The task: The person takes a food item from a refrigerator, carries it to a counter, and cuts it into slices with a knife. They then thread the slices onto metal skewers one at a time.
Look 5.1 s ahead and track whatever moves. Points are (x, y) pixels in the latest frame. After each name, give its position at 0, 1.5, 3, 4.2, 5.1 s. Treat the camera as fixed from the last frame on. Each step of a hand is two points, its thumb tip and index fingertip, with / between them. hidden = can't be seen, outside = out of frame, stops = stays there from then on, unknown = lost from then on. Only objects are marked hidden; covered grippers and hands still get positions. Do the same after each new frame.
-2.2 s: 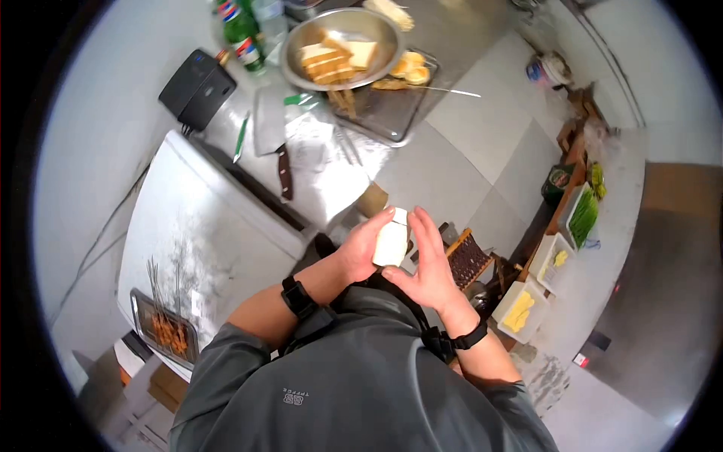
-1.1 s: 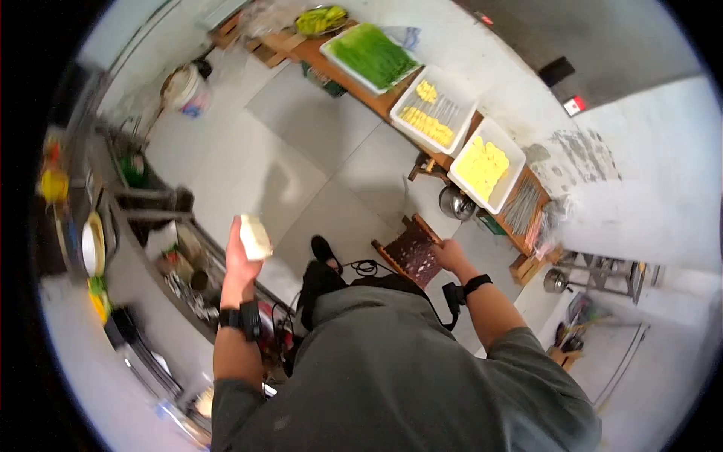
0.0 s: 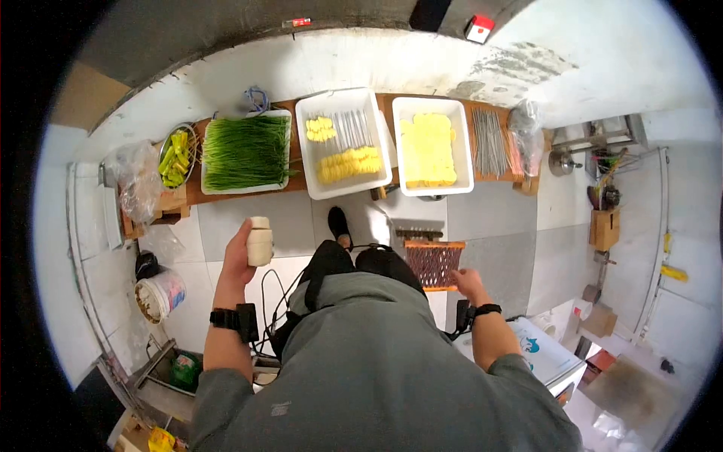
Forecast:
white steamed bun slice: (259, 224) (261, 269) (314, 251) (339, 184) (516, 186)
pair of metal skewers: hidden hidden (473, 138) (515, 138) (524, 149)
left hand: (247, 216)/(263, 222) (267, 267)/(255, 266) (318, 244)/(312, 253) (348, 178)/(337, 185) (511, 192)/(524, 170)
right hand: (451, 268)/(454, 277) (464, 148)/(468, 151) (474, 149)/(471, 151) (514, 155)/(513, 155) (504, 221)/(502, 220)

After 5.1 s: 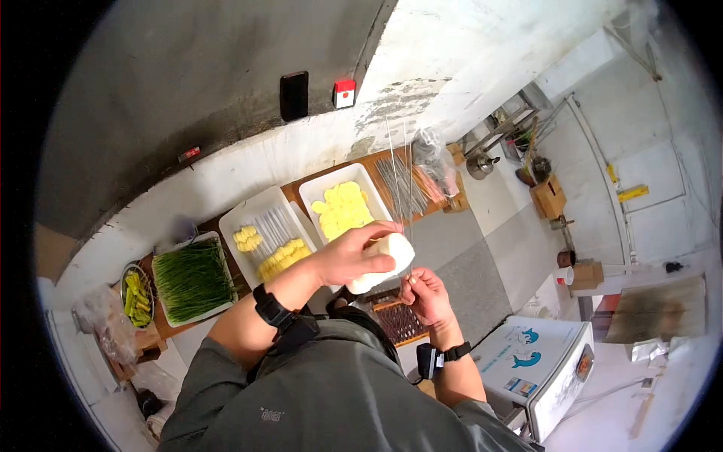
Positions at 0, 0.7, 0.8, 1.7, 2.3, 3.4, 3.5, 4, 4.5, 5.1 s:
white steamed bun slice: (396, 251) (415, 267) (415, 267) (410, 281) (429, 308) (438, 307) (438, 299) (440, 264) (431, 256) (434, 277)
pair of metal skewers: (404, 203) (402, 221) (402, 221) (410, 248) (431, 277) (446, 276) (441, 273) (443, 273) (447, 262) (445, 300)
pair of metal skewers: (395, 192) hidden hidden (399, 197) (428, 249) (513, 218) (529, 206) (495, 231) (452, 259) hidden
left hand: (391, 261)/(401, 230) (416, 281)/(418, 249) (415, 282)/(417, 250) (411, 292)/(413, 268) (426, 313)/(433, 298) (436, 313)/(438, 303) (437, 305)/(437, 297) (443, 261)/(439, 268) (432, 243)/(434, 258) (436, 259)/(444, 279)
right hand: (413, 274)/(410, 274) (411, 278)/(404, 276) (410, 277)/(403, 276) (439, 202)/(421, 203) (441, 211)/(427, 217) (544, 183)/(538, 182) (555, 192)/(549, 192) (479, 281)/(476, 280) (468, 287)/(471, 285) (460, 345)/(461, 342)

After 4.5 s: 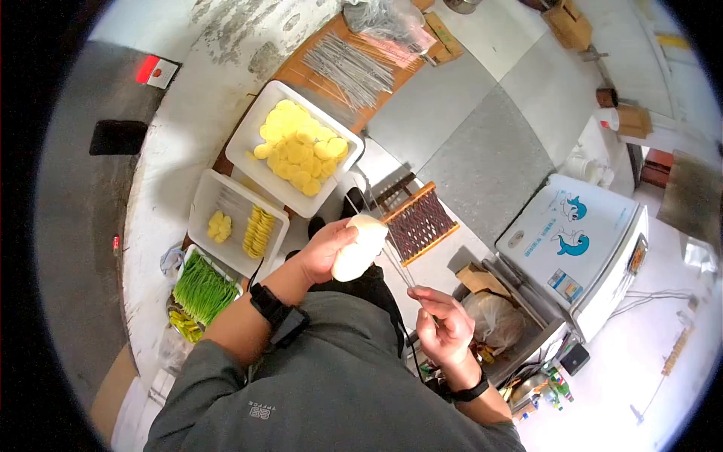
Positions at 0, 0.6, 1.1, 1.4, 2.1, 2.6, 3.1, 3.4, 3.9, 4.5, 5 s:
white steamed bun slice: hidden hidden hidden hidden (578, 305) hidden hidden hidden (608, 310) (603, 315) (606, 316)
white steamed bun slice: (368, 232) (361, 298) (444, 337) (510, 363) (585, 284) (614, 276) (615, 281) (615, 283) stops
pair of metal skewers: (386, 251) (377, 347) (440, 349) (498, 371) (589, 316) (594, 317) (595, 320) (597, 322) (597, 324) (591, 330) (591, 329)
left hand: (354, 223)/(378, 226) (332, 309)/(379, 299) (441, 356)/(450, 339) (514, 375)/(515, 364) (598, 283)/(591, 292) (618, 286)/(619, 273) (607, 304)/(611, 303) (608, 302)/(611, 303) (603, 312)/(605, 318) stops
right hand: (424, 304)/(428, 302) (405, 403)/(404, 404) (434, 385)/(441, 374) (494, 381)/(489, 374) (574, 335)/(572, 331) (589, 325)/(588, 323) stops

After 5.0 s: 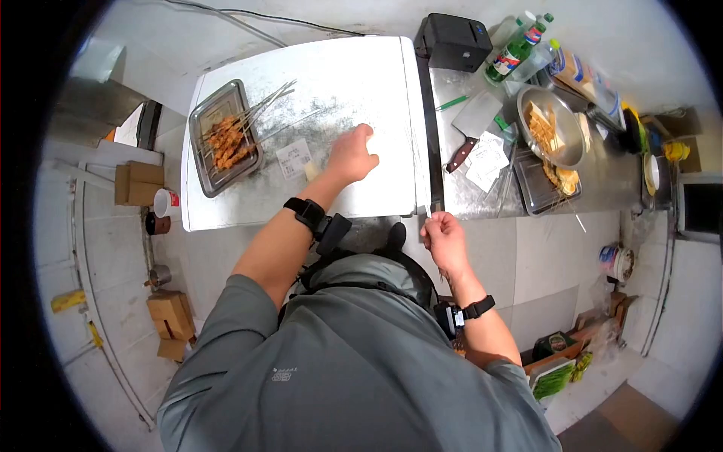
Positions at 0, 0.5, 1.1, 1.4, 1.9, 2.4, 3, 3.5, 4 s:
white steamed bun slice: (369, 138) (363, 139) (357, 133) (350, 128) (347, 126) (348, 127) (352, 128) (375, 148) (424, 149)
pair of metal skewers: (427, 181) (404, 189) (402, 191) (399, 193) (395, 193) (396, 194) (397, 195) (400, 187) (428, 184)
left hand: (370, 154)/(364, 131) (370, 141)/(371, 135) (352, 131)/(355, 126) (341, 123)/(351, 119) (335, 121)/(349, 118) (339, 121)/(350, 117) (342, 123)/(353, 118) (369, 143)/(377, 140) (362, 149)/(350, 135)
right hand: (427, 217)/(429, 217) (410, 223)/(413, 225) (413, 224)/(415, 225) (411, 228)/(416, 228) (407, 228)/(413, 229) (407, 227)/(414, 228) (408, 228)/(410, 229) (404, 218)/(402, 219) (434, 210)/(433, 212)

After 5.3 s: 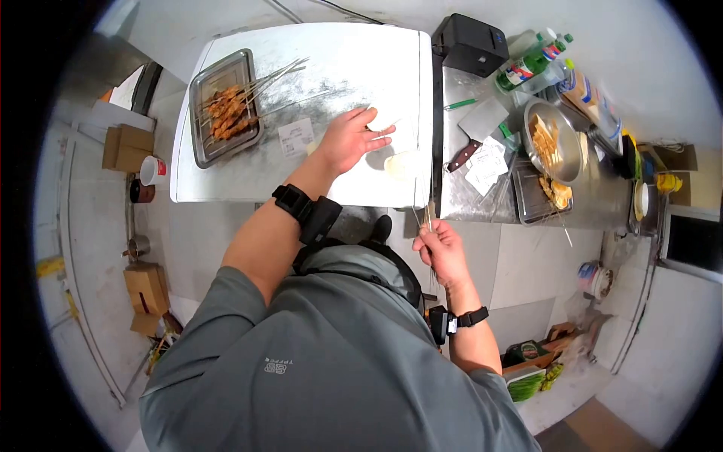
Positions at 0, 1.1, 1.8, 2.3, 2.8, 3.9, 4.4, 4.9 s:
white steamed bun slice: (404, 166) (400, 164) (402, 163) (382, 149) (364, 128) (362, 128) (363, 131) (372, 143)
white steamed bun slice: (377, 119) (385, 124) (396, 139) (372, 123) (353, 104) (350, 105) (352, 107) (362, 118)
pair of metal skewers: (418, 198) (415, 196) (413, 188) (406, 188) (400, 185) (406, 197) stops
left hand: (373, 107)/(385, 109) (379, 113)/(387, 115) (389, 129)/(398, 129) (379, 133)/(381, 126) (362, 109)/(367, 102) (360, 112)/(365, 102) (360, 113)/(365, 103) (373, 125)/(378, 115)
right hand: (423, 226)/(423, 227) (420, 223)/(420, 227) (413, 207)/(411, 212) (424, 205)/(418, 206) (418, 219)/(415, 218) (420, 235)/(417, 235) (418, 238)/(415, 237) (412, 232)/(409, 232)

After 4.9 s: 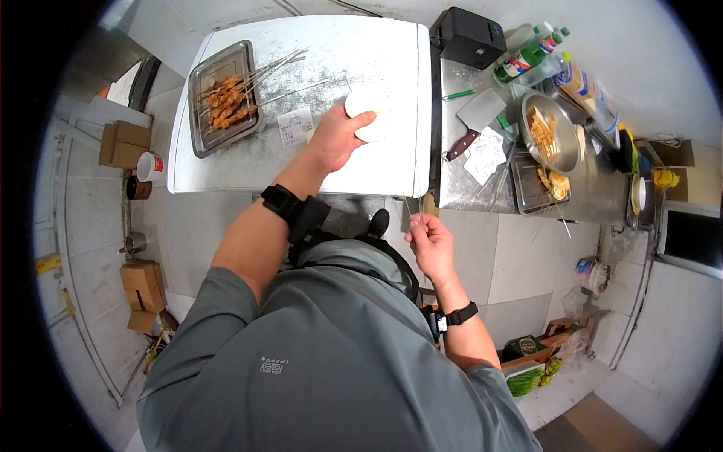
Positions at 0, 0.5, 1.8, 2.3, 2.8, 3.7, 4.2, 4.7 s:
white steamed bun slice: (363, 104) (364, 104) (378, 111) stops
white steamed bun slice: (311, 135) (311, 135) (311, 138) (327, 135) (328, 133) (339, 121) (346, 113) (345, 110)
pair of metal skewers: (404, 186) (404, 181) (394, 150) stops
pair of metal skewers: hidden hidden hidden (408, 155) (415, 170) (381, 175) stops
left hand: (374, 110)/(379, 101) (371, 103)/(375, 93) (329, 141)/(297, 122) (352, 151)/(323, 126) (335, 140)/(319, 129) (343, 130)/(341, 120) (343, 116)/(347, 112) (343, 110)/(347, 106)
right hand: (413, 218)/(409, 219) (410, 213)/(407, 212) (408, 160)/(401, 164) (409, 163)/(403, 167) (419, 178)/(417, 179) (391, 188)/(391, 194) stops

